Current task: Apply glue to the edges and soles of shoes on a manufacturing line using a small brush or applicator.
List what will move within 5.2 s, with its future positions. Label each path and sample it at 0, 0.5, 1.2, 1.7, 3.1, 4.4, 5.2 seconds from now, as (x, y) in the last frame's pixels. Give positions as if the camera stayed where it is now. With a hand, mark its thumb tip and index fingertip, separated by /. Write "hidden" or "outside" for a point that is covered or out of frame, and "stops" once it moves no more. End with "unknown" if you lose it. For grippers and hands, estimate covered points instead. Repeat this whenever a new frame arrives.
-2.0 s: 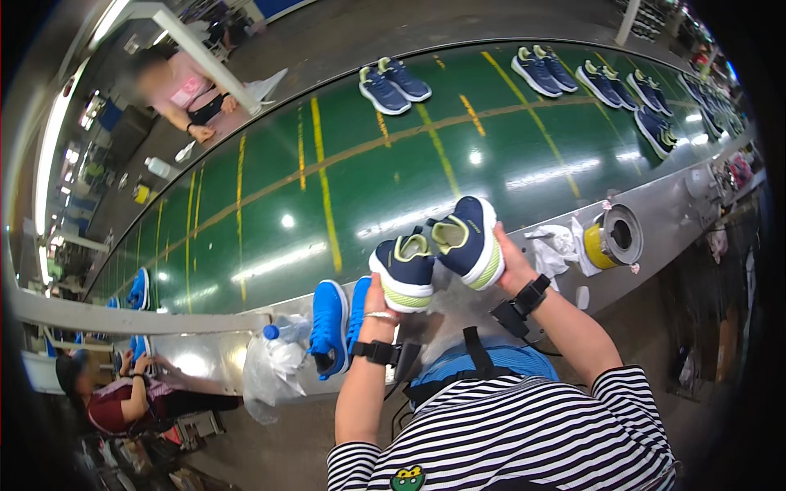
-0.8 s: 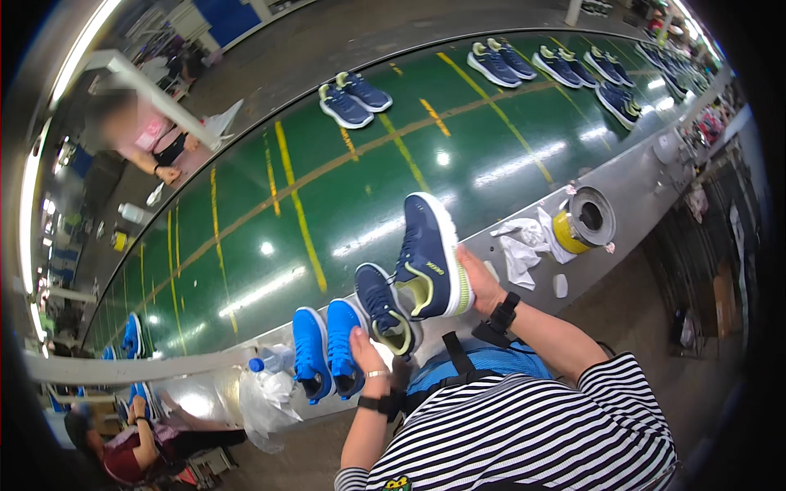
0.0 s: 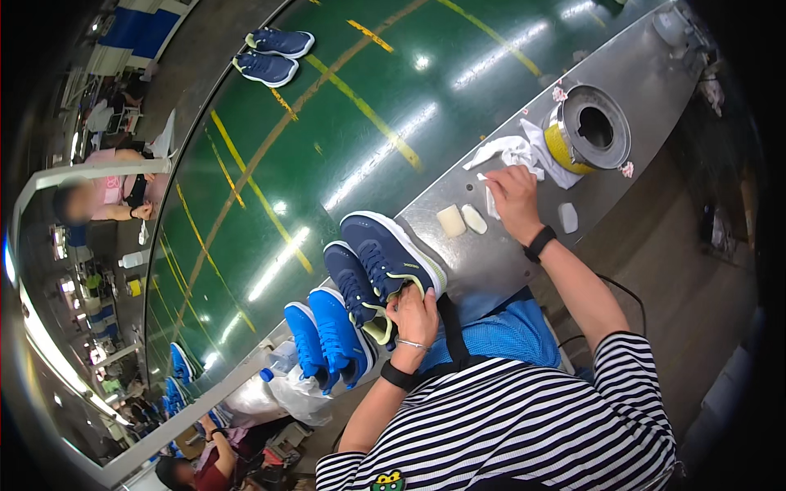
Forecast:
small white cloth: (494, 196) (446, 265) (438, 259) (622, 145) (457, 275) (473, 255) (480, 258)
right hand: (490, 185)/(490, 181) (438, 274)/(439, 274) (444, 255)/(445, 255) (609, 146)/(611, 145) (448, 275)/(448, 270) (450, 276)/(443, 269) (451, 279)/(448, 274)

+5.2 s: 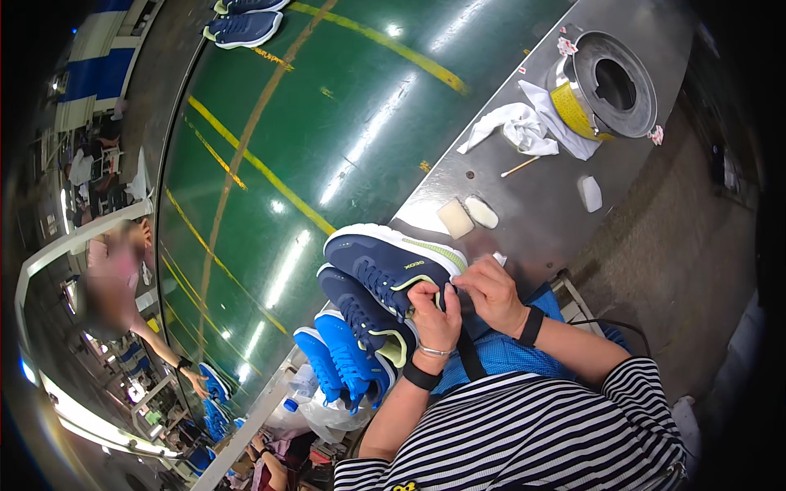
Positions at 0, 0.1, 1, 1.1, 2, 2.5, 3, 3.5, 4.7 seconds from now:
navy sneaker with lime trim: (365, 315) (365, 315) (365, 315) (365, 315) (393, 270) (384, 33) (407, 9) stops
navy sneaker with lime trim: (394, 263) (395, 261) (420, 250) (427, 239) (425, 238) outside outside stops
small white cloth: (496, 261) (492, 261) (499, 246) (513, 218) (522, 221) stops
bright blue sneaker: (319, 363) (319, 363) (319, 363) (319, 363) (319, 363) (337, 355) (366, 310) (395, 305) (394, 309)
bright blue sneaker: (352, 357) (352, 357) (352, 357) (352, 357) (352, 357) (363, 343) (389, 288) (421, 287) (430, 283)
left hand: (450, 288)/(433, 286) (450, 284)/(431, 281) (472, 307)/(452, 300) (480, 306)/(471, 299) (394, 349)/(387, 331) (404, 392)/(380, 376) (450, 342)/(422, 330) (404, 345)/(399, 325) (403, 347)/(395, 326)
right hand: (466, 284)/(461, 280) (472, 290)/(468, 285) (492, 213)/(493, 209) (505, 187)/(505, 180) (410, 327)/(394, 272) (420, 62)/(387, 43) (425, 328)/(418, 272) (451, 292)/(436, 280) (458, 282)/(445, 268)

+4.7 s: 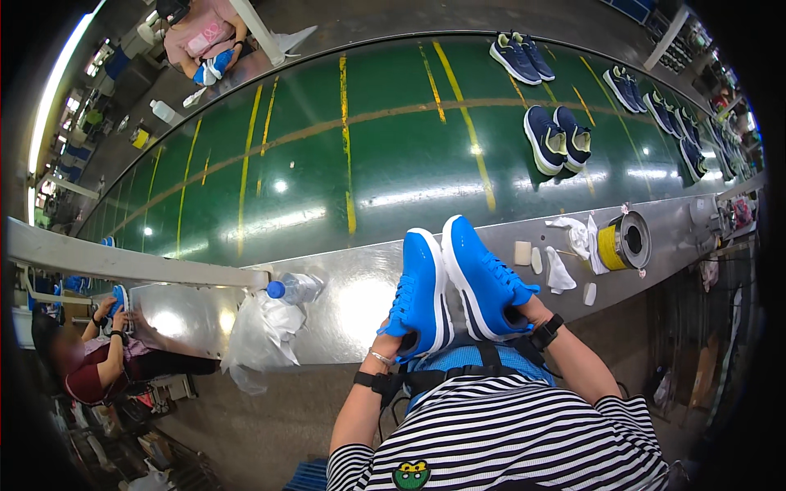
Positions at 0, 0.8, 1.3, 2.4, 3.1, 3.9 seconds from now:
small white cloth: (559, 273) (559, 273) (559, 273) (530, 306) (543, 324) (548, 320)
bright blue sneaker: (419, 292) (408, 297) (395, 293) stops
bright blue sneaker: (484, 279) (494, 286) (465, 297) (477, 359) (478, 369) (487, 365)
left hand: (413, 321)/(414, 304) (396, 328)/(386, 297) (450, 274)/(452, 273) (502, 347)/(490, 345) (505, 365)/(495, 359) (509, 366)/(504, 354)
right hand: (500, 290)/(490, 281) (508, 295)/(500, 277) (485, 322)/(477, 300) (535, 309)/(533, 307) (546, 328)/(543, 326) (550, 325)/(546, 324)

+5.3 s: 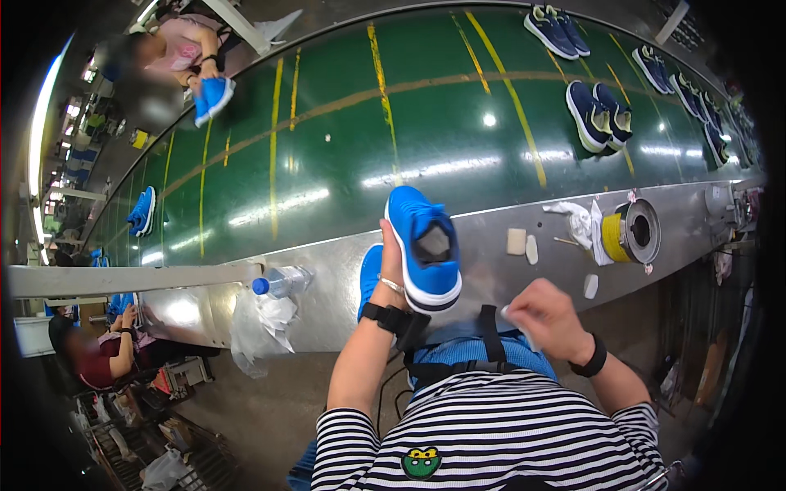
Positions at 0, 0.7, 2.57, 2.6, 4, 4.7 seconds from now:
small white cloth: (516, 319) (556, 262) (564, 273) stops
bright blue sneaker: (371, 276) (371, 276) (386, 290) (386, 289) (394, 287) (406, 223)
bright blue sneaker: (422, 248) (420, 269) (448, 274) (449, 272) (462, 257) (484, 215)
left hand: (383, 220)/(432, 215) (418, 243)/(457, 237) (384, 320)/(391, 307) (385, 320)/(391, 307) (368, 286)/(385, 283) (391, 231)/(417, 222)
right hand: (518, 314)/(517, 310) (560, 255)/(560, 244) (470, 285)/(459, 275) (470, 285)/(459, 275) (475, 282)/(487, 243) (513, 211)/(489, 212)

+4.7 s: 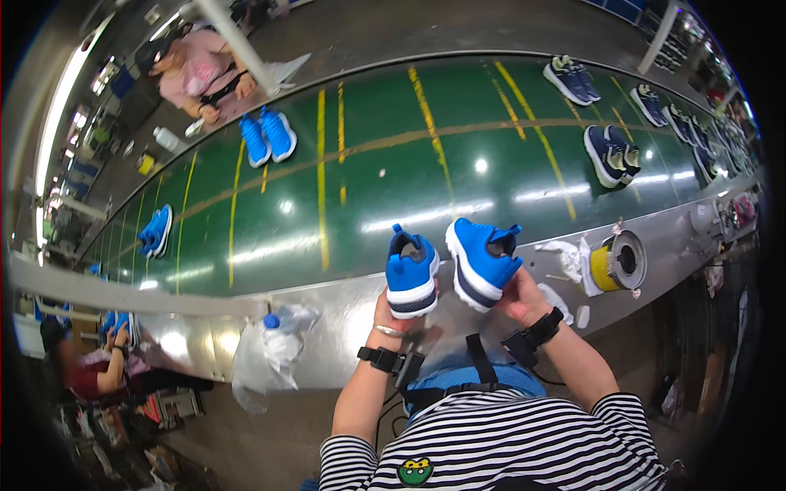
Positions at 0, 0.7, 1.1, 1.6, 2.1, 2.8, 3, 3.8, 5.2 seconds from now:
bright blue sneaker: (411, 270) (495, 184) (552, 180) stops
bright blue sneaker: (481, 261) (527, 170) (574, 169) stops
bright blue sneaker: (149, 231) (149, 231) (149, 231) (149, 231) (149, 231) (154, 223) (155, 224) (259, 414) (428, 298)
bright blue sneaker: (160, 232) (160, 232) (160, 232) (160, 232) (160, 232) (171, 220) (171, 221) (278, 435) (482, 287)
left hand: (396, 277)/(420, 269) (497, 221)/(481, 212) (448, 356)/(446, 345) (329, 396)/(328, 381) (259, 391)/(259, 375) (183, 249)/(181, 234) (183, 247)/(180, 239) (275, 412)/(288, 392) (416, 332)/(420, 317)
right hand: (507, 257)/(486, 259) (530, 196)/(541, 185) (550, 425)/(585, 409) (171, 392)/(155, 329) (185, 272)/(196, 239) (181, 307)/(225, 289) (172, 302)/(209, 290) (266, 404)/(260, 383) (492, 311)/(484, 300)

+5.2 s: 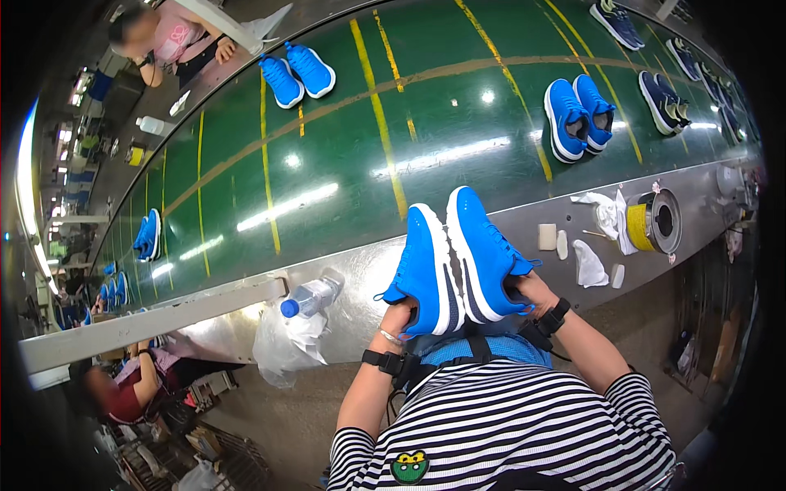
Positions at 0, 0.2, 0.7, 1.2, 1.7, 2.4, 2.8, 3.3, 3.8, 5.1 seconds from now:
bright blue sneaker: (424, 273) (430, 271) (414, 277) (398, 283) (395, 286) (400, 290) (389, 288) (360, 268) (352, 259) (356, 283)
bright blue sneaker: (486, 255) (490, 252) (486, 262) (487, 273) (470, 271) (458, 274) (451, 278) (448, 246) (412, 244) (417, 272)
left hand: (419, 300)/(423, 281) (424, 296)/(426, 280) (407, 297)/(412, 285) (398, 300)/(383, 270) (398, 321)/(378, 281) (376, 288)/(383, 275) (372, 277)/(381, 277) (345, 254)/(373, 253) (353, 251)/(379, 242) (369, 312)/(377, 294)
right hand: (502, 276)/(493, 262) (504, 271)/(495, 260) (504, 274)/(494, 258) (506, 294)/(506, 253) (505, 305)/(502, 259) (495, 257)/(482, 253) (472, 271)/(469, 250) (480, 229)/(460, 227) (451, 228)/(421, 230) (447, 293)/(439, 278)

